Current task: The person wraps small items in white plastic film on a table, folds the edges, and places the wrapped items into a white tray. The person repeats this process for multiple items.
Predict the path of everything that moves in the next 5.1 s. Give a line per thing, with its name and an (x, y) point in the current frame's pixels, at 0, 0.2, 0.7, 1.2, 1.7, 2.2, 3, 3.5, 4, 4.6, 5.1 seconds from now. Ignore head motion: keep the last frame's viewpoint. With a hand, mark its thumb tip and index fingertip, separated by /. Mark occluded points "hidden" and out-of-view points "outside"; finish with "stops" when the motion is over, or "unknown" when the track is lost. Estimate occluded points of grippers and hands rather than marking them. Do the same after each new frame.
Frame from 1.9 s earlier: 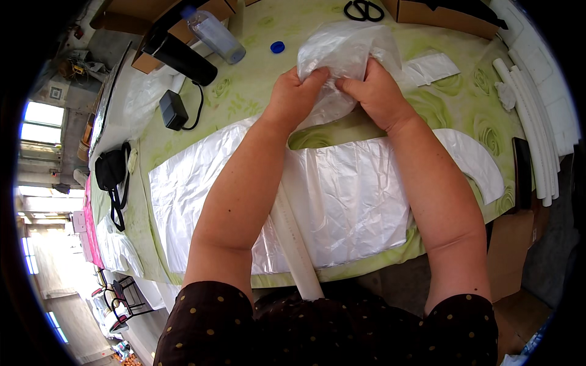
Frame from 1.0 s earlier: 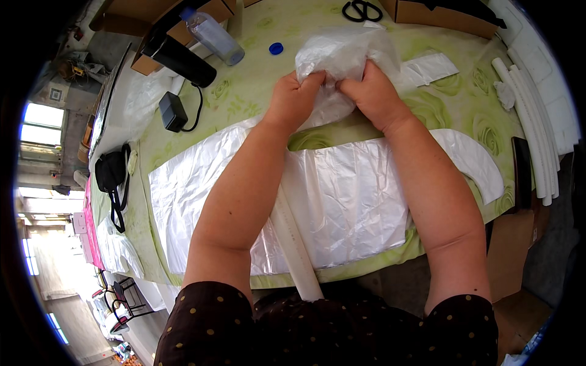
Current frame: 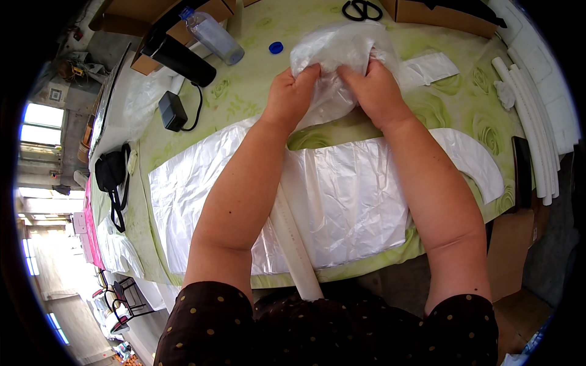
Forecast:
stack of white plastic bags: (275, 197) (274, 197) (275, 197) (274, 197) (274, 198) (277, 197) (304, 186) (310, 187) stops
left hand: (319, 67)/(323, 68) (327, 72)/(327, 71) (315, 63)/(316, 66) (315, 65)/(306, 61) (319, 65)/(305, 56) (344, 89)/(322, 67) (358, 117)/(358, 73) (355, 120)/(359, 80) (358, 120)/(356, 74) (358, 115)/(350, 72) (360, 116)/(352, 72)
right hand: (343, 66)/(343, 58) (353, 58)/(352, 55) (356, 58)/(354, 54) (350, 55)/(352, 52) (337, 79)/(341, 56) (362, 54)/(362, 44) (472, 50)/(489, 52) (369, 67)/(345, 55) (408, 90)/(407, 84) (450, 52)/(458, 36) (469, 80)/(445, 51)

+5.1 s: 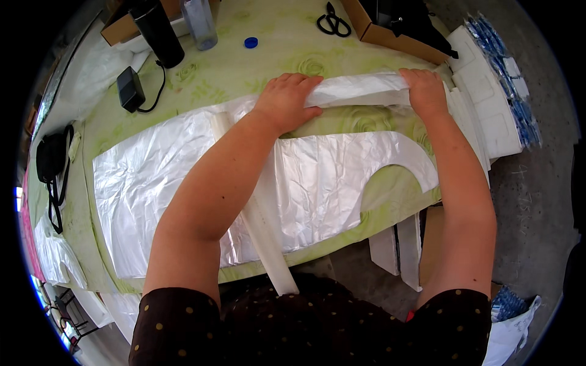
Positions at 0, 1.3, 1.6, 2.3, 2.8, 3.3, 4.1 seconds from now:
white plastic tube: (254, 210) (254, 210) (246, 202) (375, 175) (291, 209) (319, 173) (374, 176)
stack of white plastic bags: (258, 178) (227, 177) stops
left hand: (317, 115)/(318, 77) (167, 224)/(151, 203) (167, 221)/(150, 201) (160, 220)/(144, 200) (145, 213)/(127, 194) unknown
right hand: (414, 96)/(399, 71) (289, 278)/(287, 252) (279, 267)/(270, 247) (358, 247)/(363, 227) (313, 277)/(304, 257) (332, 239)/(323, 221) (362, 260)/(357, 244)

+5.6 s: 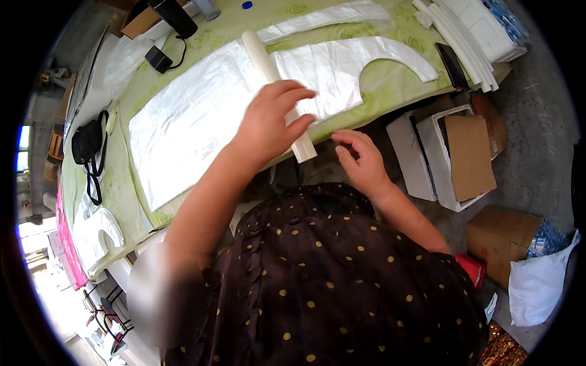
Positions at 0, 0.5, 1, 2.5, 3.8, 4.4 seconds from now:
thin translucent plastic bag: (247, 99) (248, 96) (248, 93) (248, 94) (303, 70) (220, 102)
left hand: (304, 118)/(307, 96) (326, 89)/(321, 86) (331, 95)/(324, 92) (326, 87)/(321, 86) (337, 27)/(332, 25) (152, 115)/(152, 110)
right hand: (339, 151)/(337, 137) (357, 160)/(353, 150) (359, 115)/(354, 108) (345, 109)/(340, 100) (375, 56)/(385, 33) (387, 56)/(391, 43)

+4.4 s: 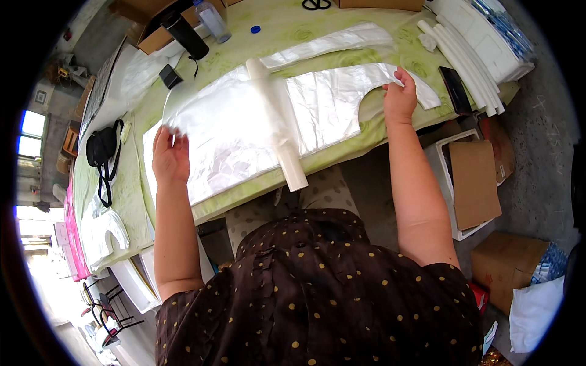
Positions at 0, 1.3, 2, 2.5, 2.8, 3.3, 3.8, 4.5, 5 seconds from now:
white plastic tube: (277, 121) (266, 126) (261, 121) (252, 130) (242, 135) (242, 136) (234, 138) (232, 143) (235, 139)
thin translucent plastic bag: (229, 124) (231, 137) (231, 126) (229, 132) (227, 133) (227, 132) (208, 140) (217, 143) (209, 145)
left hand: (164, 131)/(164, 127) (263, 135)/(257, 108) (263, 130)/(267, 105) (271, 135)/(267, 118) (260, 149)/(251, 128) (258, 157)/(244, 133) (249, 160)/(240, 137) (209, 140)/(216, 136) (226, 153)/(227, 137)
right hand: (391, 83)/(396, 69) (305, 141)/(296, 131) (286, 155)/(276, 146) (296, 145)/(288, 133) (272, 111)/(268, 92) (235, 106)/(235, 77) (218, 170)/(203, 156) (257, 156)/(246, 150) (246, 149)/(236, 145)

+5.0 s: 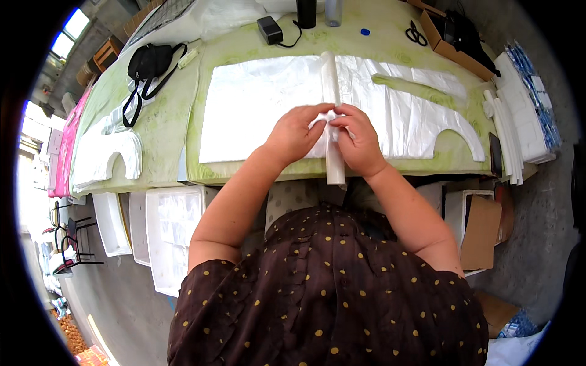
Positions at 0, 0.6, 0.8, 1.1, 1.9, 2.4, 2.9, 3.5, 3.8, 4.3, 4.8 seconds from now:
white plastic tube: (332, 114) (317, 114) (310, 114) (312, 115) (291, 113) (257, 116) (223, 113) (193, 117) (253, 110) (308, 118) (345, 152)
thin translucent plastic bag: (307, 108) (292, 104) (288, 105) (284, 110) (273, 105) (249, 112) (223, 111) (194, 112) (249, 93) (300, 105) (335, 136)
left hand: (321, 124)/(327, 110) (301, 114)/(308, 103) (316, 120)/(321, 108) (279, 116)/(277, 108) (296, 115)/(301, 108) (248, 124)/(247, 114) (220, 116)/(215, 95) (205, 115)/(189, 108) (248, 92)/(259, 98) (319, 114)/(303, 91) (296, 98)/(289, 77)
right hand: (343, 129)/(336, 121) (310, 151)/(304, 143) (304, 163)/(297, 157) (330, 175)/(326, 168) (279, 164)/(276, 161) (337, 188)/(335, 182) (357, 192)/(356, 188) (364, 192)/(362, 187) (332, 187)/(331, 155) (332, 193)/(336, 151) (369, 210)/(369, 178)

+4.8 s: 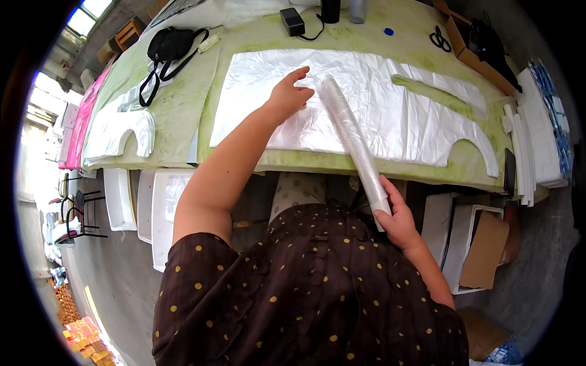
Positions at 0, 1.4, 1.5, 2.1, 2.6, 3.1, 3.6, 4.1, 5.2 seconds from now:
white plastic tube: (357, 151) (377, 159) (372, 148) (385, 191) (404, 234) (406, 202) (381, 125) (403, 101) (408, 110)
thin translucent plastic bag: (349, 133) (355, 120) (349, 105) (342, 108) (345, 114) (356, 137) (346, 152) (345, 150) (350, 143)
left hand: (313, 91)/(308, 70) (327, 66)/(322, 67) (322, 57)/(317, 57) (309, 62)/(304, 60) (314, 61)/(309, 58) (360, 154)/(363, 123) (330, 172)/(356, 153) (327, 160)/(355, 137) (367, 118)/(364, 92)
right hand: (375, 212)/(379, 180) (397, 232)/(409, 195) (391, 219)/(403, 182) (398, 251)/(409, 217) (415, 292)/(423, 266) (426, 275)/(430, 245) (423, 168)/(427, 147) (411, 162)/(417, 145) (347, 184)/(345, 189)

